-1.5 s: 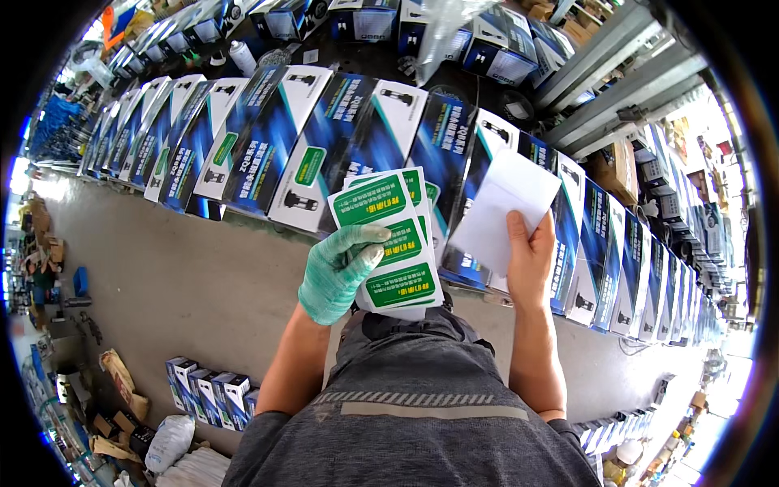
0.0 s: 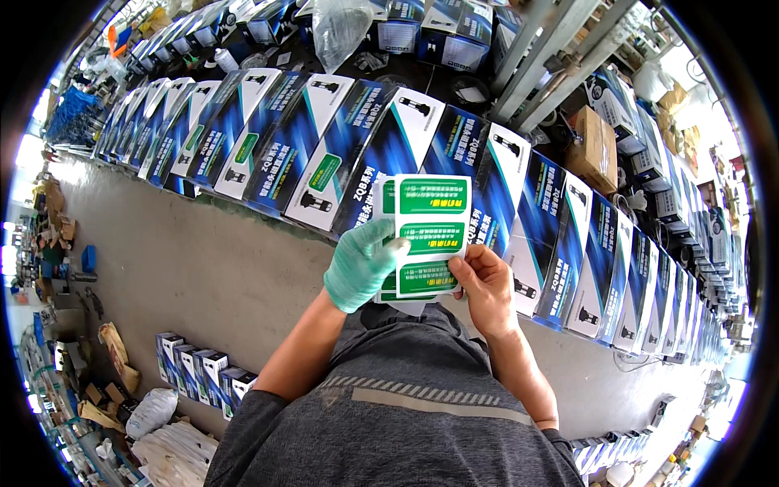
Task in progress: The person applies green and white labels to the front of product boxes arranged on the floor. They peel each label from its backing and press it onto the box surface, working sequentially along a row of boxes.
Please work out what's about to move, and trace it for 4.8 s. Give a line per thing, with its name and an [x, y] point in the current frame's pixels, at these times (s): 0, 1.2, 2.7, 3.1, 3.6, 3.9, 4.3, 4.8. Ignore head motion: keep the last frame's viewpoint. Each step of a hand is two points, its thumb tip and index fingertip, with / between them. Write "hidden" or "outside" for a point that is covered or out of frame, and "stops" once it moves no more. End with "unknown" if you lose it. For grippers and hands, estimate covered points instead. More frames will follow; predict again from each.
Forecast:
stack of green label sheets: [422, 241] [371, 256] [307, 253] [313, 252] [356, 257] [420, 261] [518, 296] [536, 310]
green and white label: [433, 196] [369, 203] [431, 211] stops
green and white label: [432, 237] hidden [308, 240] [314, 237] [362, 241] [428, 250] [520, 300] [538, 320]
green and white label: [428, 278] [383, 280] [317, 268] [321, 268] [362, 276] [427, 285] [535, 318] [554, 337]
left hand: [404, 238]/[412, 226] [377, 245]/[380, 221] [292, 247]/[293, 238] [298, 245]/[299, 236] [340, 246]/[344, 235] [411, 246]/[414, 229] [506, 272]/[503, 268] [520, 288]/[514, 286]
right hand: [453, 260]/[451, 255] [383, 226]/[377, 219] [449, 233]/[443, 225] [439, 235]/[431, 211] [440, 268]/[438, 240] [445, 258]/[456, 230] [539, 289]/[534, 273] [560, 311]/[558, 307]

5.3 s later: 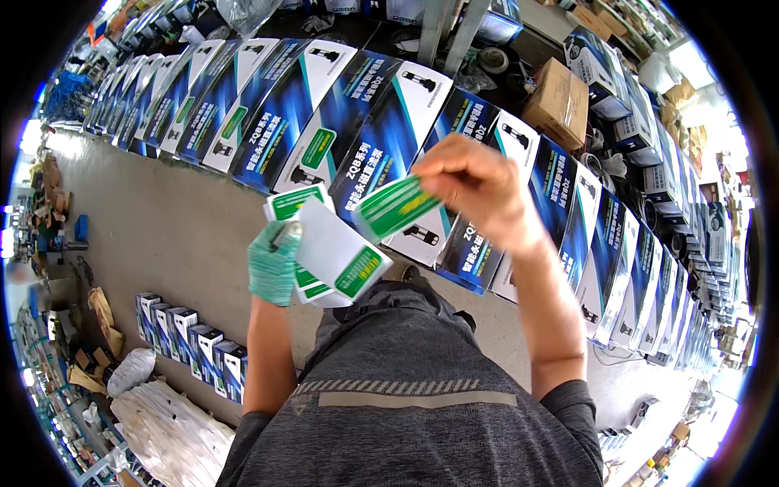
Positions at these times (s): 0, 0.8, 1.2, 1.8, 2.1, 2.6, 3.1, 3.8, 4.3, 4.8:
stack of green label sheets: [326, 247] [300, 258] [299, 255] [333, 238] [389, 246] [430, 266] [409, 288] [417, 304] [387, 326] [387, 319]
green and white label: [397, 207] [433, 197] stops
green and white label: [359, 272] [330, 280] [328, 278] [365, 271] [426, 286] [455, 323] [424, 343] [503, 287] [540, 257] [538, 255]
left hand: [300, 228]/[299, 227] [271, 243]/[273, 239] [268, 241]/[271, 240] [304, 216]/[304, 214] [362, 219]/[360, 217] [418, 241]/[415, 240] [398, 261]/[398, 257] [397, 286]/[393, 282] [359, 317]/[356, 313] [360, 310]/[356, 304]
right hand: [428, 183]/[417, 173] [435, 190]/[424, 180] [427, 233]/[426, 201] [433, 189]/[431, 168] [431, 281]/[421, 241] [466, 316]/[457, 304] [442, 336]/[435, 320] [519, 365]/[521, 371] [535, 244]/[531, 236] [537, 242]/[535, 224]

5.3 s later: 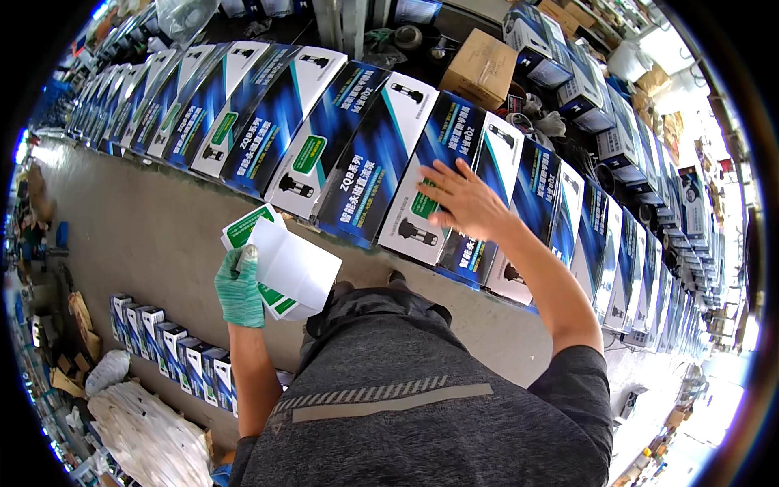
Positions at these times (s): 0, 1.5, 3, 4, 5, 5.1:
stack of green label sheets: [284, 262] [439, 326] [550, 323] [496, 327] [456, 346] [452, 349]
green and white label: hidden [434, 293] [555, 298] [502, 298] [454, 320] [448, 324]
green and white label: hidden [444, 326] [557, 321] [501, 325] [460, 341] [455, 343]
green and white label: hidden [453, 355] [557, 345] [505, 351] [473, 365] [469, 367]
left hand: [252, 249]/[254, 250] [429, 346]/[427, 321] [539, 324]/[534, 310] [492, 330]/[485, 321] [453, 352]/[441, 336] [447, 355]/[435, 340]
right hand: [430, 223]/[421, 184] [461, 348]/[459, 332] [560, 328]/[567, 308] [545, 199]/[547, 178] [538, 181]/[537, 159] [541, 178]/[545, 157]

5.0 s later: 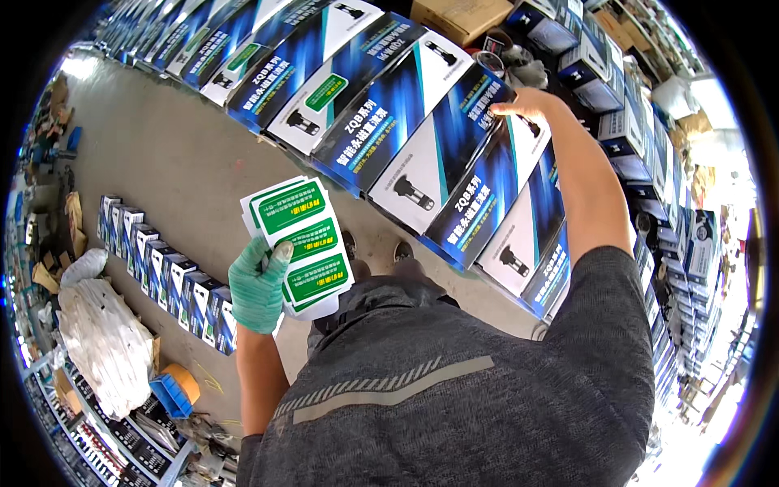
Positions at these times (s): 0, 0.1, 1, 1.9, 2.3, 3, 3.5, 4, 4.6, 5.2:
stack of green label sheets: [301, 246] [297, 250] [327, 230] [344, 240] [345, 235] [303, 241] [299, 237] [316, 224] [350, 230] [424, 259]
green and white label: [292, 207] [287, 212] [319, 185] [342, 205] [352, 209] [426, 161] [432, 166] stops
green and white label: [307, 242] [303, 245] [327, 225] [346, 238] [354, 244] [304, 238] [301, 234] [312, 220] [338, 256] [432, 297]
green and white label: [318, 278] [315, 281] [337, 261] [354, 283] [345, 277] [310, 272] [306, 268] [317, 257] [362, 285] [440, 315]
left hand: [291, 250]/[287, 230] [286, 252]/[282, 234] [315, 226]/[315, 212] [359, 235]/[351, 220] [348, 236]/[343, 219] [295, 236]/[295, 224] [291, 230]/[291, 219] [304, 216]/[304, 205] [336, 210]/[339, 212] [407, 244]/[403, 241]
right hand: [489, 115]/[503, 101] [495, 113]/[513, 100] [415, 239]/[429, 230] [351, 229]/[347, 215] [387, 190]/[380, 194] [433, 170]/[430, 162] [431, 209]/[424, 176] [408, 232]/[401, 203] [372, 253]/[366, 228] [450, 290]/[445, 283]

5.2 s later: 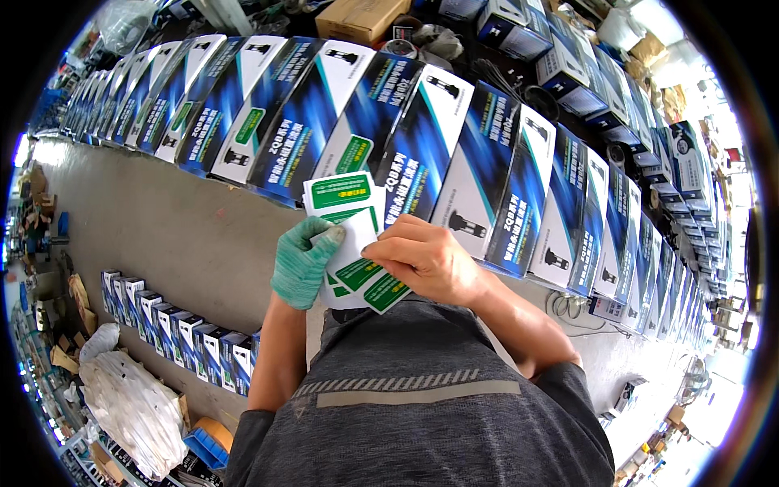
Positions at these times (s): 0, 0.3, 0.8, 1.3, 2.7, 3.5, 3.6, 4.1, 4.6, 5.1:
stack of green label sheets: [354, 241] [369, 249] [343, 255] [338, 260] [449, 251] [447, 290] [441, 296] [424, 294] [434, 318] [439, 321]
green and white label: [359, 272] [374, 274] [477, 197] [471, 190] [482, 197] stops
green and white label: [386, 292] [399, 298] [381, 288] [375, 292] [472, 288] [464, 326] [461, 331] [519, 275] [557, 232] [550, 225]
left hand: [340, 233]/[339, 232] [350, 235]/[350, 235] [323, 244]/[322, 247] [316, 252]/[314, 253] [423, 240]/[417, 238] [432, 272]/[428, 270] [428, 277]/[424, 277] [411, 288]/[407, 287] [419, 318]/[416, 316] [426, 319]/[423, 318]
right hand: [383, 263]/[371, 255] [407, 274]/[397, 267] [485, 180]/[478, 171] [473, 186]/[466, 175] [498, 288]/[491, 263] [493, 338]/[487, 332] [488, 345]/[480, 339] [542, 357]/[543, 359] [568, 221]/[564, 217] [559, 225]/[555, 208]

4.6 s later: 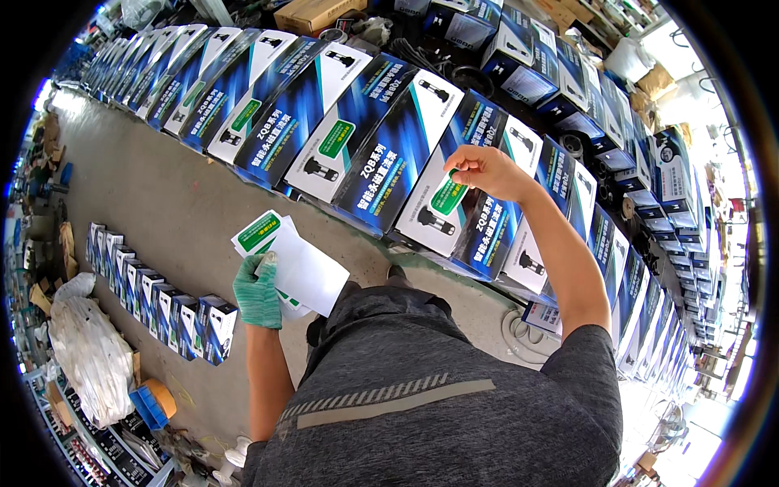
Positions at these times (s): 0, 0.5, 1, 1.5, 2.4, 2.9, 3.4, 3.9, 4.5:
stack of green label sheets: [290, 263] [294, 266] [291, 257] [360, 225] [544, 321] [520, 339] [499, 306] [469, 314] [440, 312]
green and white label: hidden hidden hidden hidden [585, 310] [561, 336] [534, 305] [506, 305] [481, 294]
left hand: [272, 257]/[272, 256] [277, 259]/[278, 260] [273, 252]/[271, 251] [345, 220]/[341, 219] [545, 311]/[554, 267] [518, 327]/[523, 310] [484, 283]/[506, 244] [450, 304]/[462, 294] [442, 314]/[462, 296]
right hand: [455, 178]/[450, 172] [451, 186]/[446, 166] [445, 245]/[439, 200] [399, 255]/[409, 230] [526, 359]/[534, 347] [504, 369]/[502, 363] [493, 350]/[490, 344] [472, 327]/[513, 321] [459, 318]/[471, 311]

